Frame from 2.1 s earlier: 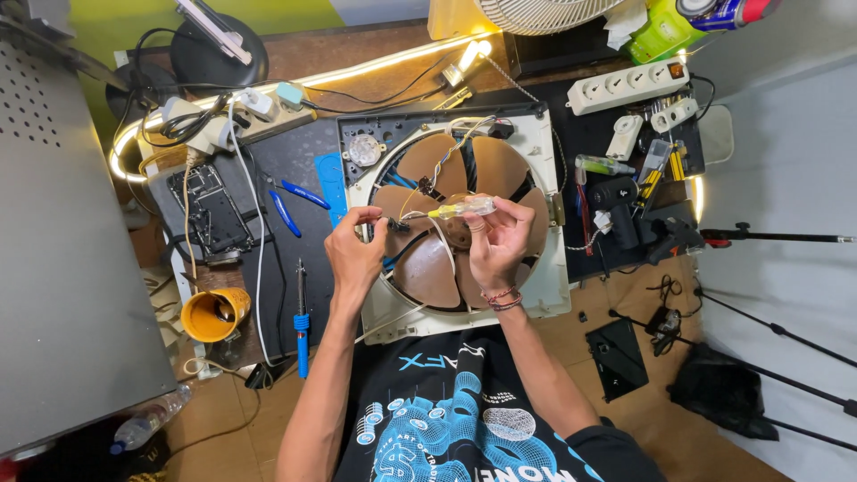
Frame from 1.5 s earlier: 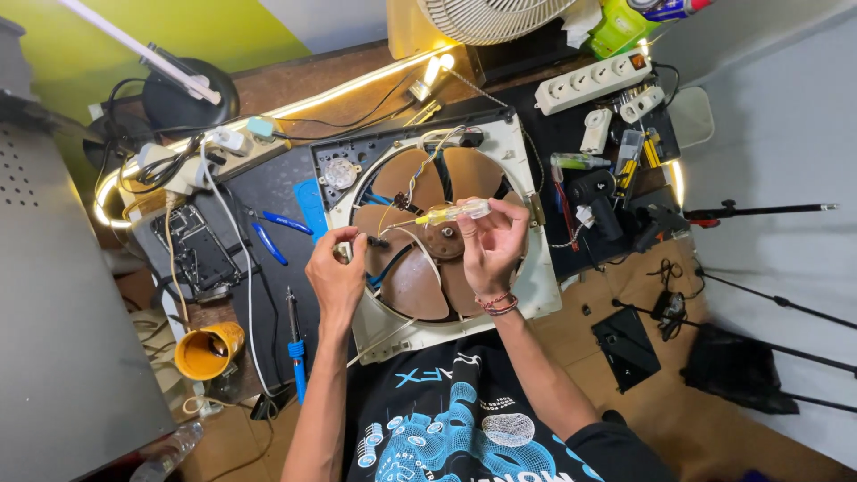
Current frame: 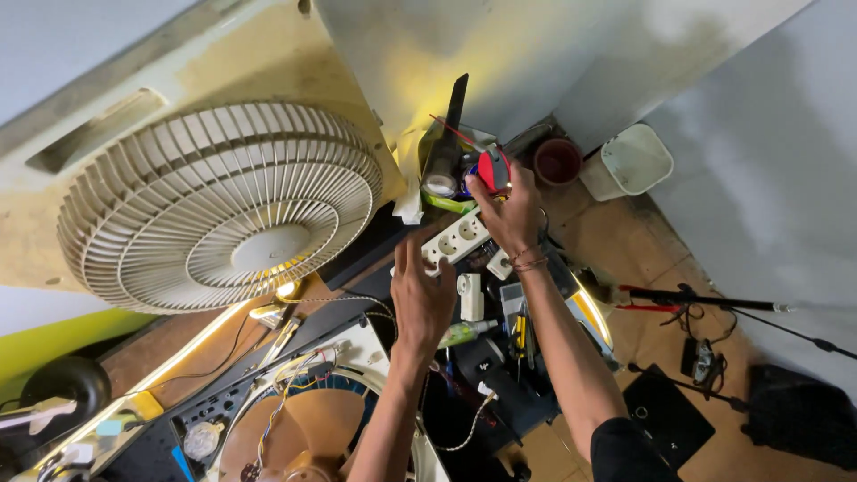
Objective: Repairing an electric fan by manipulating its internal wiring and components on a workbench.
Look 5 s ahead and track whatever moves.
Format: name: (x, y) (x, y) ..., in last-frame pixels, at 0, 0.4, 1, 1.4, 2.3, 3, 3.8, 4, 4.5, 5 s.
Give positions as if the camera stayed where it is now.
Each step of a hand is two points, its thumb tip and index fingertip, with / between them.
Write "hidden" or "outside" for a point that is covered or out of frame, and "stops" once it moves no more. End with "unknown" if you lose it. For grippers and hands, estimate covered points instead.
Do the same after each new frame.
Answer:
blue spray can with red cap: (487, 173) (526, 158) (516, 161) (483, 163) (446, 206) stops
black handheld mini vacuum with nozzle: (445, 151) (435, 141) (433, 174) (439, 165) (424, 202) stops
white fan cord with black connector: (254, 470) (254, 470) (254, 470) (254, 470) (254, 470) (254, 470) outside outside outside (270, 479)
left hand: (444, 261)/(431, 232) (447, 168)/(415, 134) (449, 199)/(414, 167) (453, 206)/(428, 164) outside outside outside outside outside outside
right hand: (472, 178)/(505, 153) (548, 150)/(564, 130) (532, 143)/(546, 126) (491, 176)/(506, 144) (404, 466)/(406, 430) outside outside outside outside outside

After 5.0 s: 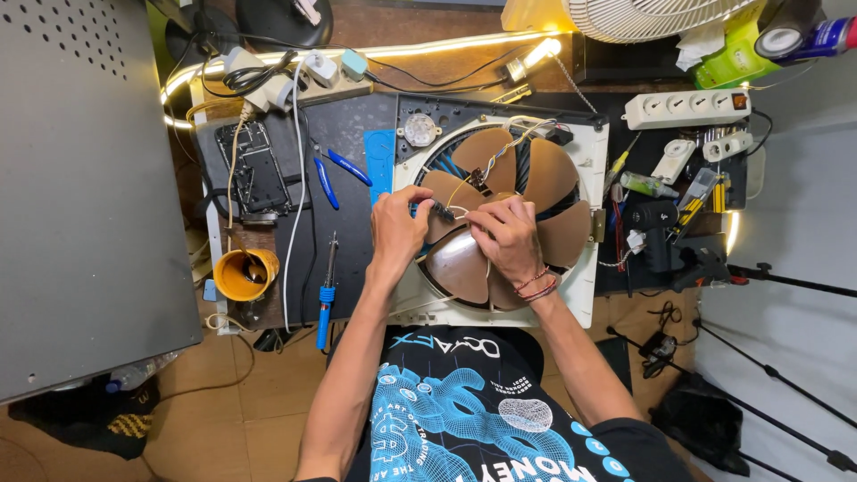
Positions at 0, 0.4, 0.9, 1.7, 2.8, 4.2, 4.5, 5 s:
left hand: (429, 202)/(430, 196) (431, 205)/(428, 200) (430, 206)/(428, 202) (427, 207)/(429, 199) (440, 227)/(424, 195) stops

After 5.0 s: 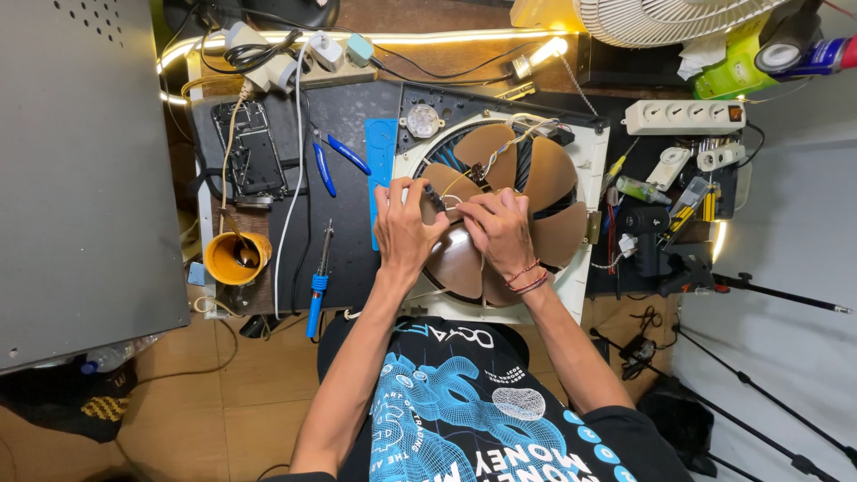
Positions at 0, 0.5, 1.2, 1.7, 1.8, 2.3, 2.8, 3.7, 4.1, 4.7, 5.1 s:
black power plug: hidden hidden hidden hidden hidden hidden hidden (311, 77) (340, 100) stops
left hand: (437, 216)/(425, 186) (440, 222)/(409, 179) (383, 355)/(387, 342) (338, 315)/(337, 310) (335, 300)/(336, 294) (315, 240)/(313, 237) (265, 195)/(257, 185) (272, 128)/(267, 76) (277, 116)/(268, 73) (317, 155)/(316, 112) (358, 187)/(366, 161)
right hand: (465, 211)/(458, 209) (487, 221)/(493, 214) (510, 229)/(511, 226) (526, 214)/(529, 220) (524, 214)/(529, 220) (473, 199)/(474, 204) (320, 157)/(315, 157) (303, 101)/(306, 87) (334, 112)/(331, 106) (382, 104)/(385, 94) (480, 144)/(484, 137)

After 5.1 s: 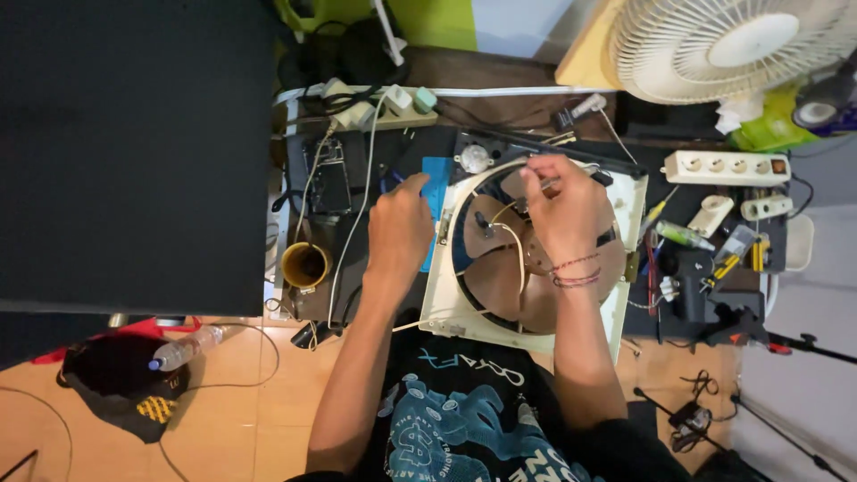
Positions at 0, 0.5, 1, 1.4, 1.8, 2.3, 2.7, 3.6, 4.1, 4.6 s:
left hand: (419, 204)/(427, 184) (444, 230)/(456, 210) (464, 238)/(476, 220) (466, 239)/(478, 225) (462, 241)/(474, 229) (466, 245)/(478, 234) (466, 245)/(479, 235) (472, 247)/(483, 240) (484, 265)/(486, 266) (490, 277)/(485, 286)
right hand: (523, 174)/(527, 168) (557, 219)/(562, 215) (578, 236)/(581, 232) (590, 251)/(593, 245) (585, 257)/(588, 253) (580, 261)/(583, 255) (578, 262)/(583, 258) (576, 262)/(580, 257) (556, 269)/(560, 267) (540, 279)/(548, 280)

